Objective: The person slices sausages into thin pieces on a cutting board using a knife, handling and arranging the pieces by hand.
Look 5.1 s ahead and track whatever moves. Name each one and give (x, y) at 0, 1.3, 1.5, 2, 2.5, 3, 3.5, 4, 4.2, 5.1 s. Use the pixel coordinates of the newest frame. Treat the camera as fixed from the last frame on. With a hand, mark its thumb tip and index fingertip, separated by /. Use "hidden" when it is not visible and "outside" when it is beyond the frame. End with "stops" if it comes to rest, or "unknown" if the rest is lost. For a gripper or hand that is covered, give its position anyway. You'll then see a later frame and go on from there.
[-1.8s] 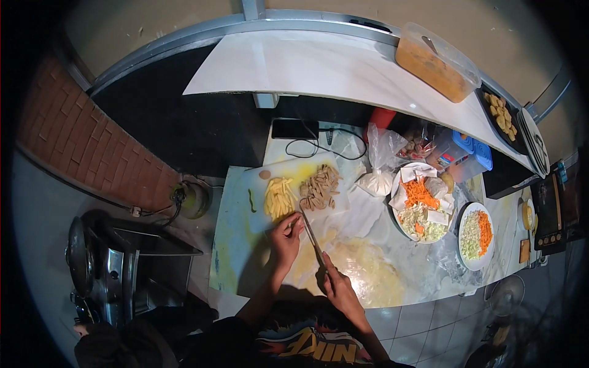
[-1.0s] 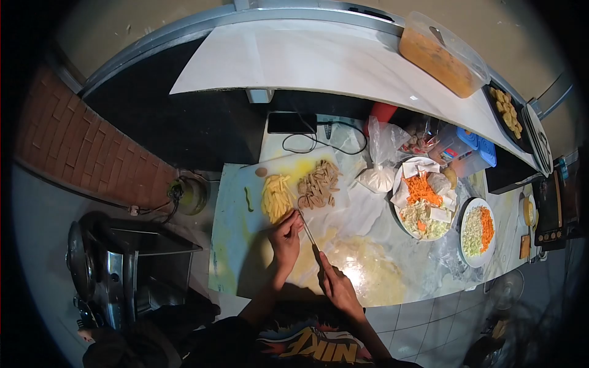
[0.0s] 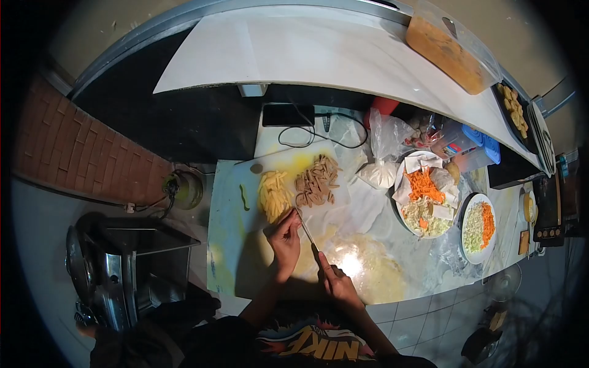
kitchen knife: (313, 245) (313, 242) (312, 241) (313, 240) (314, 242) (314, 243) (315, 243) (328, 242) stops
round brown sausage end piece: (297, 211) (297, 210) (297, 210) (297, 210) (296, 211) (287, 214) (274, 203) (287, 163) stops
left hand: (295, 220)/(294, 211) (295, 220)/(294, 211) (295, 221)/(294, 211) (297, 219)/(295, 212) (300, 221)/(292, 211) (288, 221)/(279, 209) (275, 201)/(273, 194) (288, 162)/(288, 155) (286, 162)/(283, 157) (293, 214)/(289, 209)
right hand: (324, 281)/(323, 251) (327, 278)/(322, 250) (329, 279)/(323, 249) (331, 276)/(325, 246) (332, 276)/(325, 245) (329, 272)/(323, 246) (326, 270)/(324, 247) (334, 267)/(336, 244) stops

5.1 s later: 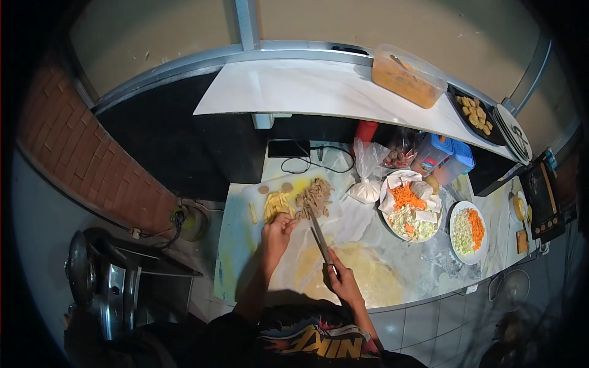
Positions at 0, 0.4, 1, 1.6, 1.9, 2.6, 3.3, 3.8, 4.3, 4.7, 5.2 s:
kitchen knife: (324, 247) (318, 255) (320, 251) (318, 245) (318, 248) (316, 249) (317, 247) (317, 245) (316, 248) stops
right hand: (330, 268)/(330, 248) (328, 275)/(324, 253) (330, 271)/(326, 247) (331, 275)/(327, 248) (335, 280)/(329, 251) (332, 288)/(326, 252) (339, 281)/(324, 250) (334, 273)/(322, 245) (333, 284)/(324, 250) (330, 289)/(323, 253) (325, 284)/(319, 248)

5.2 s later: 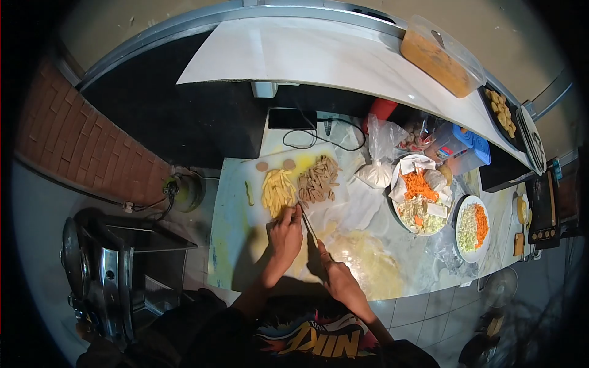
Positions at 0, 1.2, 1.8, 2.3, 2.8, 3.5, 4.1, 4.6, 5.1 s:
right hand: (327, 278)/(324, 240) (331, 281)/(325, 243) (329, 285)/(325, 246) (324, 286)/(320, 246) (327, 277)/(323, 242) (327, 286)/(321, 248) (319, 287)/(320, 250) (324, 275)/(319, 241) (330, 260)/(327, 232)

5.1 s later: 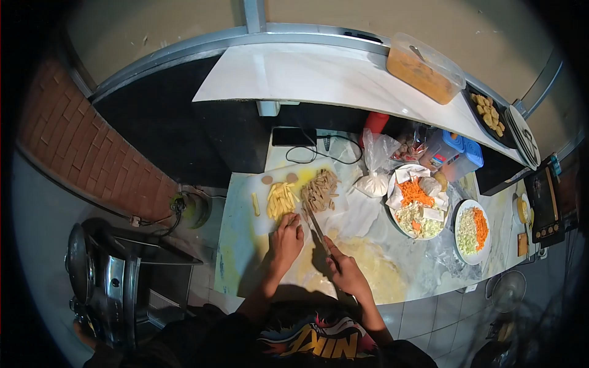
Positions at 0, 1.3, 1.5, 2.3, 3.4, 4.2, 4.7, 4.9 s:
kitchen knife: (321, 236) (332, 237) (331, 238) (328, 237) (335, 232) (334, 234) (331, 238) (328, 243)
round brown sausage end piece: (292, 178) (292, 178) (292, 178) (292, 178) (292, 178) (291, 176) (291, 206) (292, 219)
left hand: (300, 228)/(298, 217) (304, 198)/(302, 194) (299, 206)/(297, 202) (300, 212)/(297, 205) (304, 189)/(301, 178) (293, 180)/(291, 173) (293, 209)/(290, 205) (297, 220)/(291, 217)
right hand: (331, 263)/(327, 236) (336, 259)/(335, 235) (335, 260)/(334, 236) (332, 261)/(332, 238) (349, 249)/(338, 233) (346, 251)/(337, 232) (341, 253)/(334, 233) (334, 264)/(333, 243)

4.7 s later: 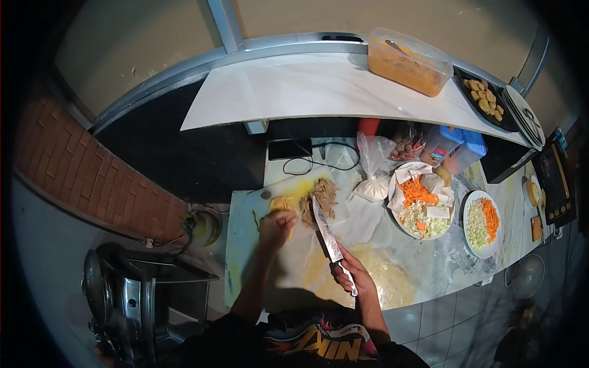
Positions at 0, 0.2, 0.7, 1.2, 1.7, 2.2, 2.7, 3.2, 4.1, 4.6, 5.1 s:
kitchen knife: (332, 247) (329, 253) (327, 265) (332, 261) (328, 264) (330, 264) (329, 259) (330, 260) (328, 263) (324, 266) (325, 268)
round brown sausage end piece: (291, 219) (293, 232) (292, 235) (298, 232) stops
left hand: (294, 222)/(290, 218) (297, 232)/(292, 230) (297, 237)/(294, 230) (304, 238)/(299, 227) (303, 238)/(299, 230) stops
right hand: (343, 262)/(336, 242) (337, 274)/(335, 252) (340, 285)/(333, 264) (343, 284)/(339, 261) (342, 286)/(341, 270) (344, 280)/(345, 289) (343, 275)/(345, 280) (341, 275)/(345, 281) (336, 278)/(338, 297) (335, 280)/(340, 302) (333, 280)/(340, 303)

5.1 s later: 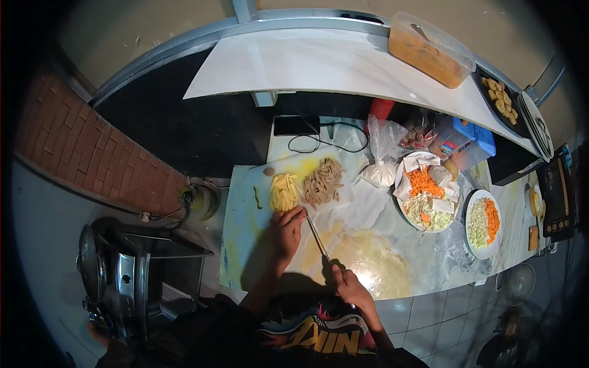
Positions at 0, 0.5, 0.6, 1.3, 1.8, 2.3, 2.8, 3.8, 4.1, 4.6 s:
kitchen knife: (325, 252) (321, 241) (321, 240) (323, 250) (321, 249) (321, 240) (322, 252) (316, 242) (322, 243) (321, 251)
right hand: (333, 265)/(338, 290) (327, 251)/(333, 276) (328, 251)/(331, 273) (330, 262)/(336, 287) (327, 259)/(332, 282) (327, 251)/(328, 271) (329, 260)/(335, 285) (320, 252)/(323, 269) (327, 254)/(331, 275) (326, 261)/(333, 286)

